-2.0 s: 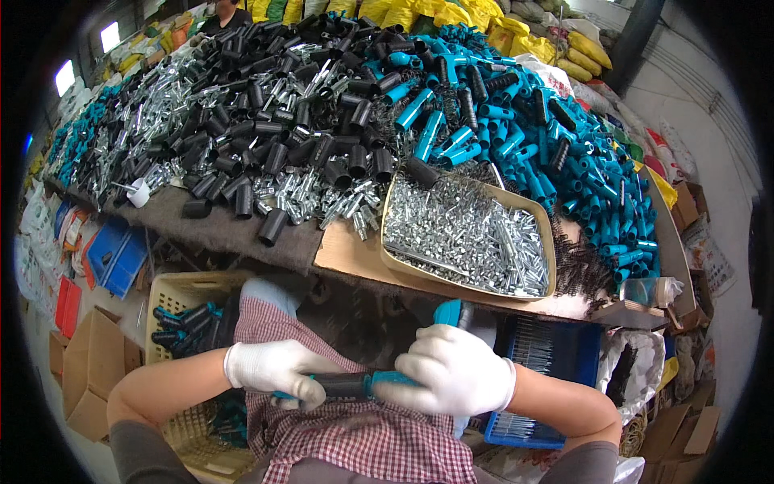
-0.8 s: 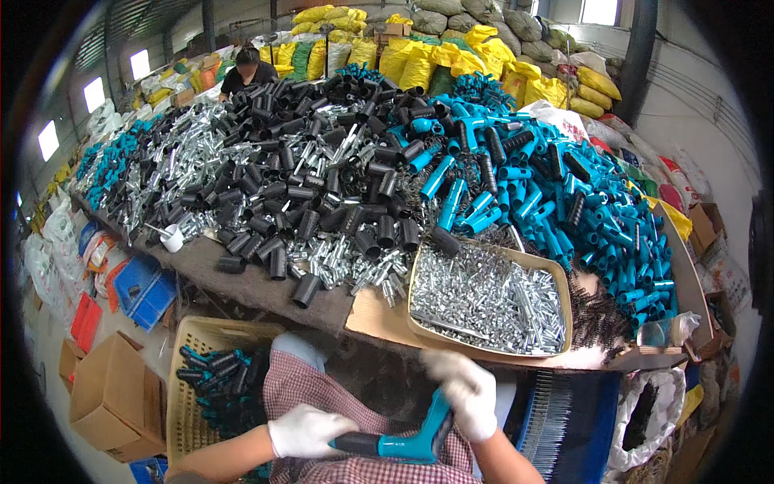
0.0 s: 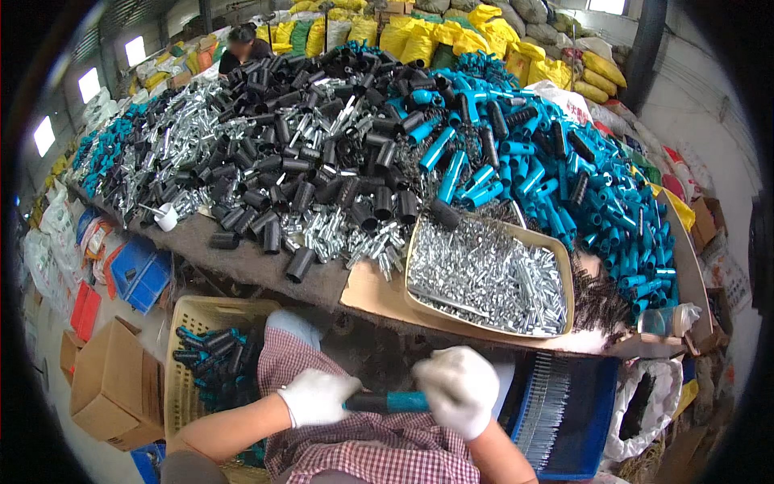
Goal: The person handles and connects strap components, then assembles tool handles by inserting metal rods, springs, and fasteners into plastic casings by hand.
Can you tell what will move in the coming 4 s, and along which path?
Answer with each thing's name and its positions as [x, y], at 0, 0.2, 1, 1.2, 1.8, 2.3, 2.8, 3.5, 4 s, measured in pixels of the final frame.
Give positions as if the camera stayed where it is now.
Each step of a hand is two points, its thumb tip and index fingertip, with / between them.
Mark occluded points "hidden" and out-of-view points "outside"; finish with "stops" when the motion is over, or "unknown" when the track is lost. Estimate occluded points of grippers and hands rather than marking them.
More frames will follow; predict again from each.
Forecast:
teal and black pistol-grip tool: [399, 402] [399, 404] [414, 393] [414, 392] [424, 400] [432, 410] [441, 404] [437, 413] [438, 407]
small steel nozzle: hidden hidden [380, 253] [365, 278] [341, 344] [333, 371] [332, 369] [338, 395] [338, 380]
left hand: [349, 404]/[347, 389] [338, 385]/[347, 375] [377, 279]/[378, 275] [369, 290]/[371, 281] [341, 341]/[339, 334] [348, 386]/[343, 363] [351, 372]/[337, 365] [349, 407]/[348, 388] [348, 387]/[348, 375]
right hand: [426, 376]/[422, 362] [422, 370]/[413, 377] [396, 382]/[389, 358] [390, 383]/[394, 350] [377, 389]/[382, 357] [379, 405]/[382, 380] [380, 399]/[389, 374] [376, 424]/[373, 393] [378, 408]/[378, 380]

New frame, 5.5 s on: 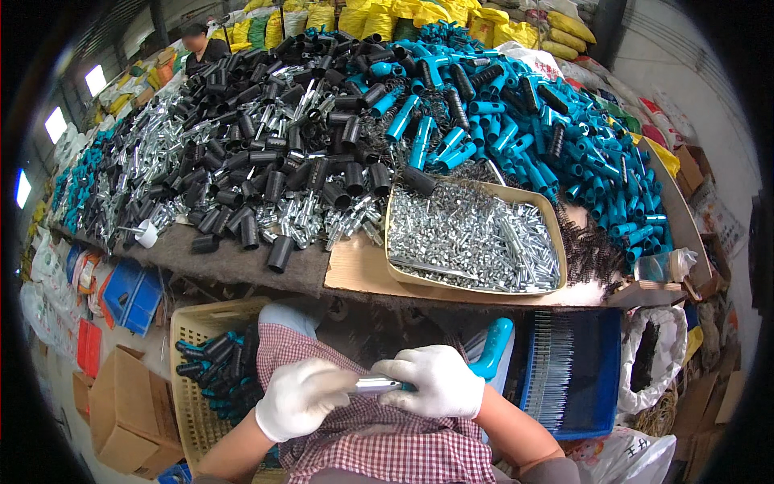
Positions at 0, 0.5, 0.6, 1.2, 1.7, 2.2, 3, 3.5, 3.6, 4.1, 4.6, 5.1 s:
teal and black pistol-grip tool: [445, 380] [451, 378] [451, 371] [445, 411] [425, 362] [382, 368] [374, 372] [381, 364] [380, 358] [300, 371] [173, 374] [215, 419]
small steel nozzle: [342, 386] [327, 372] [327, 373] [359, 431] [434, 332] hidden hidden hidden hidden hidden [215, 338] hidden
left hand: [352, 400]/[348, 378] [350, 390]/[343, 371] [351, 376]/[341, 367] [355, 435]/[373, 428] [347, 406]/[346, 345] [359, 394]/[358, 357] [371, 379]/[368, 362] [385, 367]/[372, 357] [384, 368]/[373, 360] [389, 359]/[384, 355] [165, 416]/[154, 387] [226, 428]/[212, 424]
right hand: [387, 400]/[379, 369] [380, 399]/[380, 367] [376, 392]/[380, 361] [406, 427]/[399, 427] [427, 381]/[395, 360] [364, 343]/[369, 328] [359, 325]/[361, 308] [376, 348]/[375, 333] [379, 346]/[380, 338] [382, 344]/[388, 340] [479, 354]/[488, 331] [511, 331]/[510, 326]

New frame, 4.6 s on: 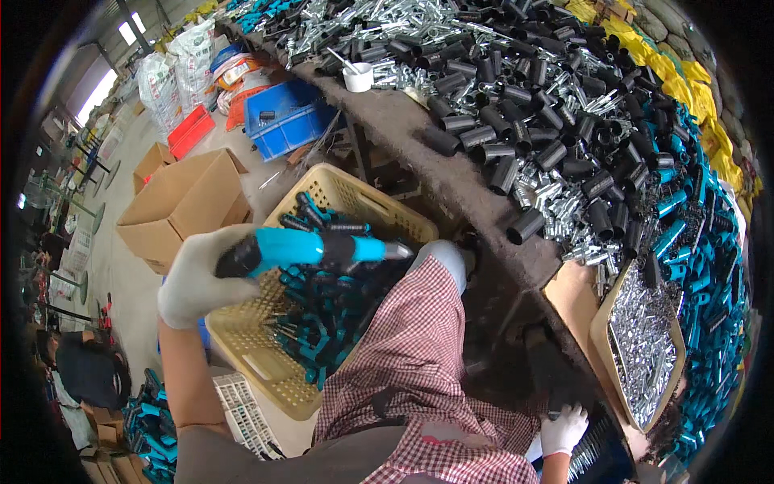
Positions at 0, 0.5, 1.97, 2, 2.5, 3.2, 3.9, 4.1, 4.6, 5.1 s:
teal and black pistol-grip tool: [312, 248] [282, 287] hidden hidden hidden hidden hidden hidden hidden hidden
steel barrel tube: hidden hidden hidden hidden hidden [539, 115] [583, 113] [573, 318] [546, 374] [534, 358]
slotted steel sleeve: [686, 309] [686, 309] [686, 309] [686, 309] [686, 309] [670, 304] [655, 350] [597, 365] [552, 401] [551, 374]
left hand: [263, 288]/[269, 242] [286, 302]/[275, 288] [397, 227]/[396, 223] [398, 226]/[396, 222] [441, 241]/[443, 226] [544, 125]/[539, 118] [555, 100]/[565, 99] [546, 282]/[558, 279] [542, 401]/[567, 352] [544, 402]/[539, 345]
right hand: [545, 418]/[564, 406] [578, 423]/[579, 417] [584, 395]/[594, 391] [585, 396]/[595, 392] [585, 464]/[578, 454] [668, 300]/[669, 304] [657, 366]/[650, 348] [601, 385]/[598, 361] [570, 413]/[527, 392] [643, 292]/[645, 288]

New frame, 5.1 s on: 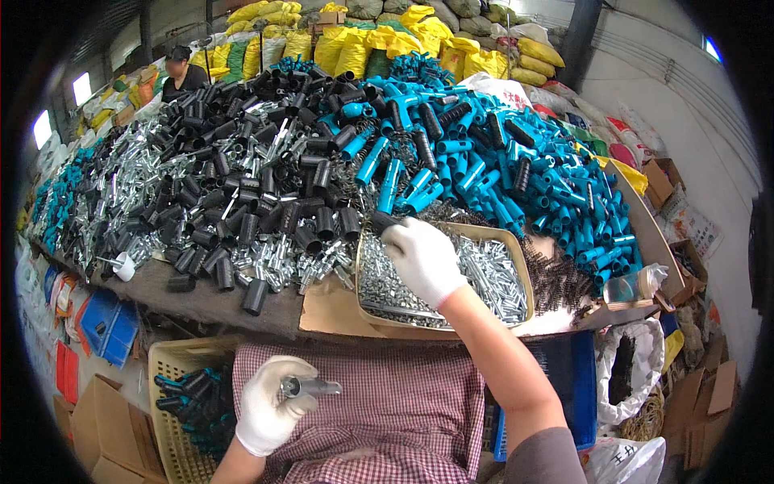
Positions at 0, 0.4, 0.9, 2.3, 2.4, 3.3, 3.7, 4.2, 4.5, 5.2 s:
steel barrel tube: [294, 387] [269, 377] [302, 371] [323, 400] [325, 397] [337, 416] [318, 404] [318, 415] [324, 423] [317, 428]
slotted steel sleeve: [321, 387] [310, 388] [353, 385] [333, 394] [332, 389] [360, 406] [337, 384] [346, 401] [359, 410] [352, 417]
coil spring: [387, 237] [385, 225] [394, 391] hidden hidden hidden hidden hidden hidden hidden
thin steel piston rod: hidden hidden hidden hidden [502, 414] [510, 378] [359, 406] [358, 414] [359, 416] [415, 392]
left hand: [328, 410]/[302, 373] [286, 394]/[266, 352] [288, 371]/[283, 335] [329, 406]/[329, 395] [329, 402]/[330, 393] [354, 425]/[347, 402] [338, 415]/[322, 384] [335, 424]/[327, 396] [342, 433]/[336, 406] [334, 433]/[333, 412]
right hand: [391, 248]/[392, 243] [403, 227]/[401, 224] [420, 391]/[409, 382] [480, 416]/[484, 406] [500, 415]/[500, 410] [507, 381]/[510, 371] [372, 409]/[361, 402] [371, 415]/[360, 406] [373, 416]/[366, 416] [427, 397]/[425, 387]

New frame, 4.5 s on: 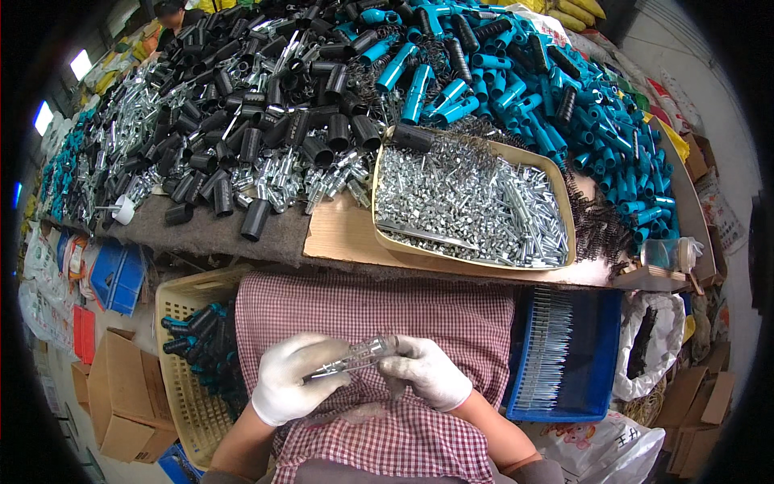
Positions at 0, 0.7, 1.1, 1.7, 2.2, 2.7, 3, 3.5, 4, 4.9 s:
steel barrel tube: [327, 369] [319, 374] [333, 371] [347, 373] [355, 361] [342, 347] [337, 350] [340, 367] [321, 364] hidden
slotted steel sleeve: [370, 351] [359, 359] [377, 361] [390, 362] [401, 350] [379, 338] [374, 339] [390, 355] [366, 347] [378, 349]
thin steel piston rod: [369, 361] [435, 336] [425, 350] hidden hidden hidden hidden hidden hidden hidden
teal tubular casing: hidden hidden hidden hidden hidden [537, 139] [540, 138] [497, 200] [437, 350] [382, 386]
left hand: [347, 381]/[341, 350] [338, 381]/[338, 356] [354, 385]/[348, 358] [366, 383]/[366, 359] [369, 368]/[365, 353] [352, 354]/[351, 331] [352, 360]/[349, 333] [363, 379]/[359, 349] [344, 375]/[338, 348] [395, 409]/[399, 366]
right hand: [384, 361]/[376, 360] [448, 344]/[448, 331] [432, 358]/[429, 347] [421, 347]/[388, 336] [447, 334]/[410, 297] [552, 140]/[558, 137] [544, 133]/[544, 133] [496, 201]/[505, 149] [463, 358]/[448, 326] [395, 388]/[383, 355]

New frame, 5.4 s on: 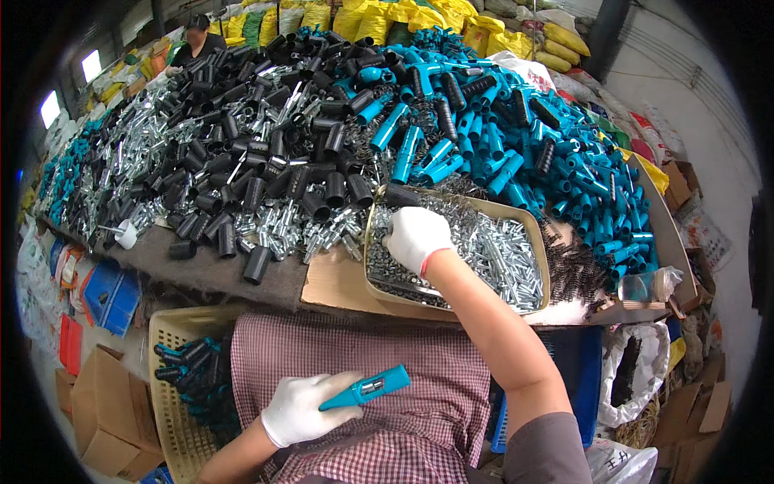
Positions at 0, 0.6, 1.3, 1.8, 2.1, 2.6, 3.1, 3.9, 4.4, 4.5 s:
slotted steel sleeve: [371, 386] [354, 387] hidden hidden hidden hidden [371, 381] [363, 377] hidden hidden
teal tubular casing: [365, 388] [346, 390] [352, 413] [349, 408] [341, 414] [355, 407] [368, 380] [362, 376] [359, 400] [358, 400]
small steel pin: [392, 240] [377, 368] [340, 382] [357, 404] hidden hidden hidden hidden hidden hidden
small steel fastener: hidden hidden hidden hidden hidden hidden [435, 265] [411, 280] hidden hidden
left hand: [359, 415]/[356, 377] [339, 413]/[336, 382] [353, 428]/[354, 401] [350, 424]/[347, 398] [350, 419]/[345, 399] [355, 425]/[356, 397] [359, 405]/[355, 371] [351, 398]/[349, 365] [352, 413]/[359, 368] [352, 414]/[359, 370]
right hand: [387, 236]/[395, 234] [384, 370]/[382, 358] [348, 391]/[358, 384] [372, 404]/[372, 399] [364, 411]/[366, 398] [364, 418]/[363, 406] [434, 269]/[434, 260] [416, 287]/[416, 275] [362, 385]/[364, 372] [363, 390]/[365, 377]

